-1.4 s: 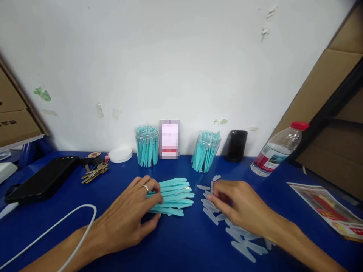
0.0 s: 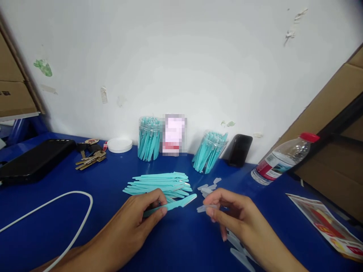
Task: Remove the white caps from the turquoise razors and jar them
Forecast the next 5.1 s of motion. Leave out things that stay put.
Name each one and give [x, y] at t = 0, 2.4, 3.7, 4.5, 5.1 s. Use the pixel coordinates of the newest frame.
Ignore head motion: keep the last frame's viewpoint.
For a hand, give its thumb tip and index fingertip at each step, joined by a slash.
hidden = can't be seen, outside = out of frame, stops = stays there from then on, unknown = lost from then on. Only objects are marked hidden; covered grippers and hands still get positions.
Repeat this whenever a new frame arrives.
turquoise razor: [167, 206] hidden outside stops
turquoise razor: hidden hidden hidden [172, 205] [172, 217]
turquoise razor: hidden hidden hidden [167, 194] [172, 205]
translucent white razor cap: [206, 208] hidden [195, 271] stops
translucent white razor cap: hidden hidden [213, 192] [205, 200] [195, 214]
left hand: [169, 205]/[162, 219] [160, 223]/[162, 229] [150, 189]/[152, 197] [165, 198]/[159, 216] [167, 211]/[165, 224]

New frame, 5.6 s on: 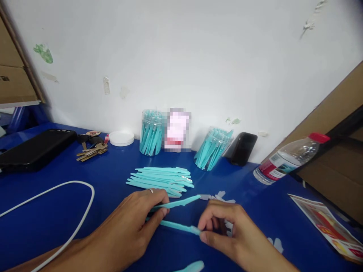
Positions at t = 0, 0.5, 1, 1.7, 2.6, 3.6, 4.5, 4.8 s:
turquoise razor: [170, 224] [163, 262] stops
turquoise razor: [171, 204] [169, 201] [168, 204] [171, 203] [173, 215] [160, 249] stops
translucent white razor cap: [197, 231] [199, 257] stops
translucent white razor cap: hidden [204, 197] [211, 190] [209, 195] [199, 216] [193, 244] stops
left hand: [167, 205]/[164, 218] [166, 202]/[163, 220] [167, 205]/[166, 220] [166, 204]/[174, 207] [168, 213]/[181, 220] [151, 189]/[155, 193] stops
right hand: [200, 234]/[200, 237] [211, 197]/[202, 195] [215, 192]/[207, 192] [211, 192]/[216, 200] [196, 220]/[200, 220] [224, 196]/[216, 184] [219, 196]/[210, 194] [220, 195]/[212, 199]

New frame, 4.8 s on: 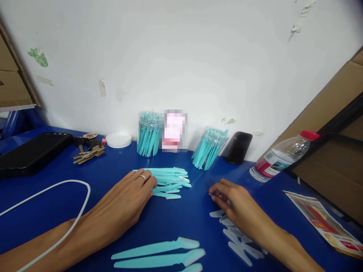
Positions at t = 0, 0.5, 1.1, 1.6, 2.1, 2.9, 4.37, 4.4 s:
turquoise razor: [161, 194] [169, 201] [170, 208] [171, 209] [172, 223] [163, 233] stops
turquoise razor: hidden [169, 192] [171, 195] [174, 197] [177, 205] [170, 205] [171, 208] [171, 208]
translucent white razor cap: [212, 195] [218, 197] [204, 202] [197, 207] [194, 219] [193, 229] stops
translucent white razor cap: hidden hidden hidden hidden hidden [216, 194] [198, 201] [198, 202]
left hand: [149, 189]/[152, 195] [160, 194]/[155, 206] [161, 200]/[159, 211] [163, 203]/[162, 214] [169, 212]/[167, 224] [163, 206]/[157, 220] [166, 208]/[163, 221] [166, 207]/[163, 220]
right hand: [216, 194]/[209, 198] [212, 186]/[208, 184] [203, 200]/[205, 193] [197, 208]/[203, 202] [189, 219]/[199, 206] [213, 194]/[210, 195] [198, 199]/[204, 201] [198, 199]/[204, 201]

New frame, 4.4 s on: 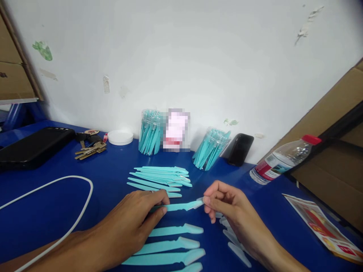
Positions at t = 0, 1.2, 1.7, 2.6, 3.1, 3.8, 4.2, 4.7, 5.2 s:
turquoise razor: [172, 207] [169, 215] [165, 223] stops
turquoise razor: hidden [155, 190] [155, 190] [164, 193] [163, 196] [162, 199] stops
translucent white razor cap: [200, 201] [195, 211] [192, 217] stops
translucent white razor cap: hidden hidden hidden [221, 192] [219, 199] [204, 196] [202, 200] [197, 201] [192, 204]
left hand: [167, 206]/[164, 218] [161, 212]/[168, 217] [159, 198]/[169, 201] [156, 190]/[157, 199] [160, 198]/[160, 201] [161, 201]/[162, 204] [161, 201]/[162, 205] stops
right hand: [201, 199]/[205, 201] [193, 221]/[203, 215] [199, 213]/[197, 210] [224, 191]/[221, 195] [214, 184]/[211, 182] [203, 201]/[210, 200] [201, 195]/[211, 211] [199, 195]/[201, 208] [194, 197]/[198, 213]

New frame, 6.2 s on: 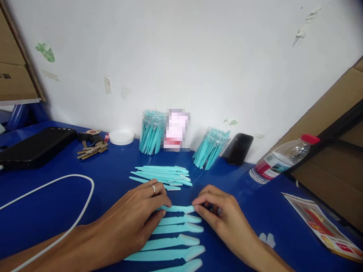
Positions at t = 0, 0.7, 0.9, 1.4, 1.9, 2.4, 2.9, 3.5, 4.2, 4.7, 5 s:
turquoise razor: [169, 209] [167, 221] stops
turquoise razor: [162, 185] [160, 189] [166, 200] [168, 203] [167, 201] [169, 204] [176, 215] [170, 216] stops
translucent white razor cap: [191, 209] [194, 216] stops
translucent white razor cap: hidden [218, 210] [218, 210] [212, 198] [198, 203] [195, 207] [194, 214] [193, 211] stops
translucent white razor cap: hidden hidden hidden hidden hidden hidden hidden hidden [226, 200] [217, 203] [212, 200]
left hand: [163, 207]/[173, 214] [154, 184]/[156, 194] [160, 192]/[160, 203] [162, 196]/[160, 209] [161, 196]/[161, 208] [161, 199]/[163, 213] [165, 215]/[172, 227] [162, 207]/[170, 213] [149, 181]/[150, 183] [143, 180]/[150, 184] [140, 179]/[150, 181]
right hand: [194, 204]/[192, 213] [226, 200]/[219, 197] [220, 209]/[214, 206] [207, 194]/[208, 196] [197, 205]/[207, 208] [187, 220]/[198, 213] [191, 225]/[199, 223] [215, 219]/[213, 221] [231, 203]/[222, 201] [221, 206]/[213, 205] [216, 202]/[212, 205]

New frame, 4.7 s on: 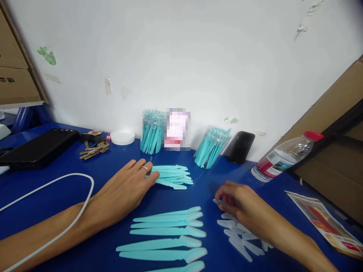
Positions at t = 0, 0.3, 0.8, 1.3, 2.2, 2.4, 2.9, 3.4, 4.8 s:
turquoise razor: hidden hidden hidden [166, 170] [169, 173] [171, 181] [176, 186] [176, 188] [165, 232]
turquoise razor: hidden hidden hidden [160, 164] [167, 169] [169, 177] [172, 183] [172, 185] [167, 170]
translucent white razor cap: [218, 201] [213, 198] [211, 194] [211, 188] [214, 185] [215, 181] [218, 185] [214, 182] [195, 225]
left hand: [145, 179]/[151, 183] [142, 178]/[152, 180] [138, 177]/[146, 186] [155, 171]/[147, 183] [160, 177]/[155, 194] [165, 186]/[160, 202] [172, 192]/[161, 207] [176, 195]/[161, 209] [160, 175]/[156, 193]
right hand: [222, 204]/[215, 203] [217, 200]/[213, 203] [214, 196]/[211, 200] [211, 191]/[209, 193] [217, 179]/[218, 186] [217, 180]/[221, 188] [215, 179]/[217, 185] [216, 178]/[218, 185] [194, 225]/[202, 228]

